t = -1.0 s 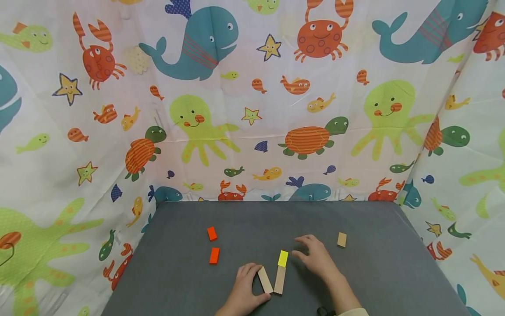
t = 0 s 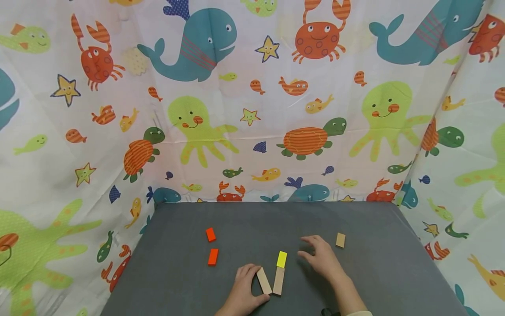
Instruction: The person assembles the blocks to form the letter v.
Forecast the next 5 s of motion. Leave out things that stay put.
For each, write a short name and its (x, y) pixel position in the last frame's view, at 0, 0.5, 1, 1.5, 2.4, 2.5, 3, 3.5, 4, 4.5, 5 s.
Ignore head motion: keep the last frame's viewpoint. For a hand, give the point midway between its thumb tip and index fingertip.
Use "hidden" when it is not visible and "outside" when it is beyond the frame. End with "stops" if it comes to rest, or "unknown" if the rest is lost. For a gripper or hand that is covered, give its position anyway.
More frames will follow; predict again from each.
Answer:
short plain wooden block: (341, 240) (341, 240) (341, 240) (341, 240) (341, 240) (341, 240) (341, 240) (340, 239) (340, 240) (339, 240) (328, 236)
right hand: (301, 244) (305, 244) (308, 243) (312, 241) (323, 239) (325, 239) (333, 238) (339, 237) (340, 239) (339, 239) (328, 235)

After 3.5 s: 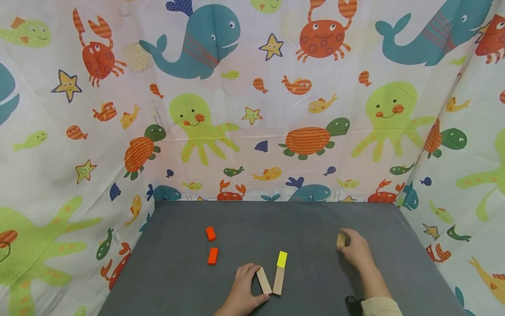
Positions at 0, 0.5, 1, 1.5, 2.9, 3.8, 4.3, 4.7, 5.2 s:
short plain wooden block: (341, 240) (341, 241) (340, 241) (329, 237) (310, 238) (302, 238) (295, 237) (290, 237) (286, 239)
right hand: (340, 237) (341, 240) (340, 240) (329, 236) (310, 237) (302, 237) (294, 236) (289, 237) (285, 239)

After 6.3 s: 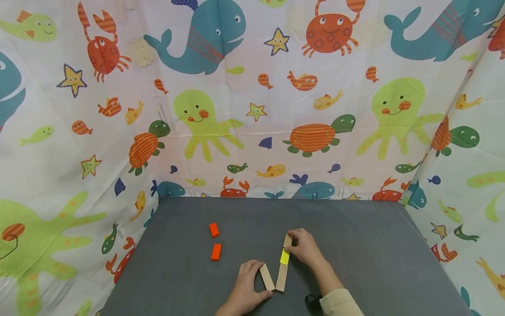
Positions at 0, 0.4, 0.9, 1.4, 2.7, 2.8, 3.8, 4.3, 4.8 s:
left hand: (271, 277) (272, 277) (272, 276) (272, 277) (269, 266) (265, 262) (239, 247) (225, 244) (221, 245)

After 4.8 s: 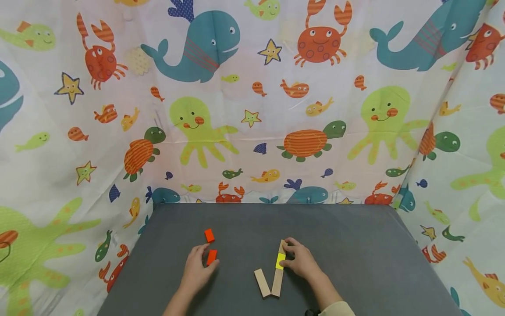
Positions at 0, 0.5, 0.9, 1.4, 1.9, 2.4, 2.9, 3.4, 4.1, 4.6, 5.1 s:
red-orange block: (211, 257) (211, 257) (212, 258) (214, 261) (218, 262) (226, 257) (231, 255) (236, 255) (242, 253) (247, 256) (251, 257)
left hand: (216, 250) (216, 253) (216, 256) (219, 258) (223, 260) (232, 256) (235, 254) (241, 254) (246, 252) (252, 255) (256, 255)

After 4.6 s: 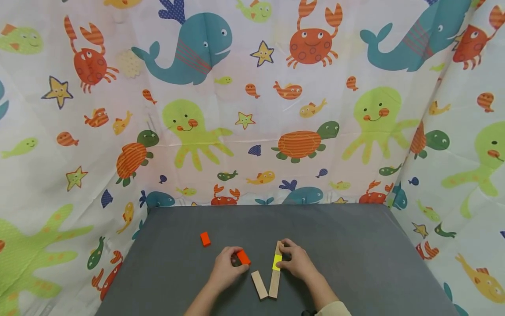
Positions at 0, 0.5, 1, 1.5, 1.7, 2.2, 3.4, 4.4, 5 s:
red-orange block: (243, 258) (247, 259) (250, 262) stops
left hand: (248, 257) (252, 257) (254, 261) (255, 262) (255, 262) (255, 261) (250, 253) (234, 245) (226, 240)

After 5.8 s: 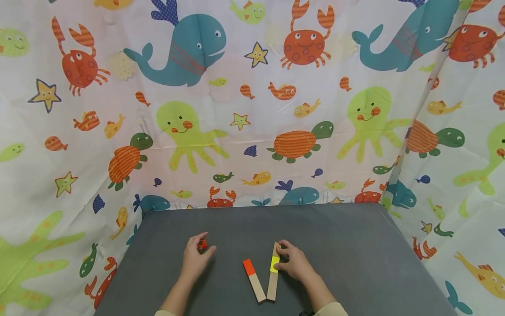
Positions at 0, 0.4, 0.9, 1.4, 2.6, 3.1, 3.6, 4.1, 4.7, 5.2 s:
red-orange block: (202, 243) (202, 243) (203, 242) (205, 244) (215, 240) (223, 239) (232, 240) (237, 242) (242, 249) (243, 251)
left hand: (214, 238) (207, 239) (205, 241) (206, 242) (219, 237) (227, 237) (236, 238) (241, 241) (245, 247) (246, 251)

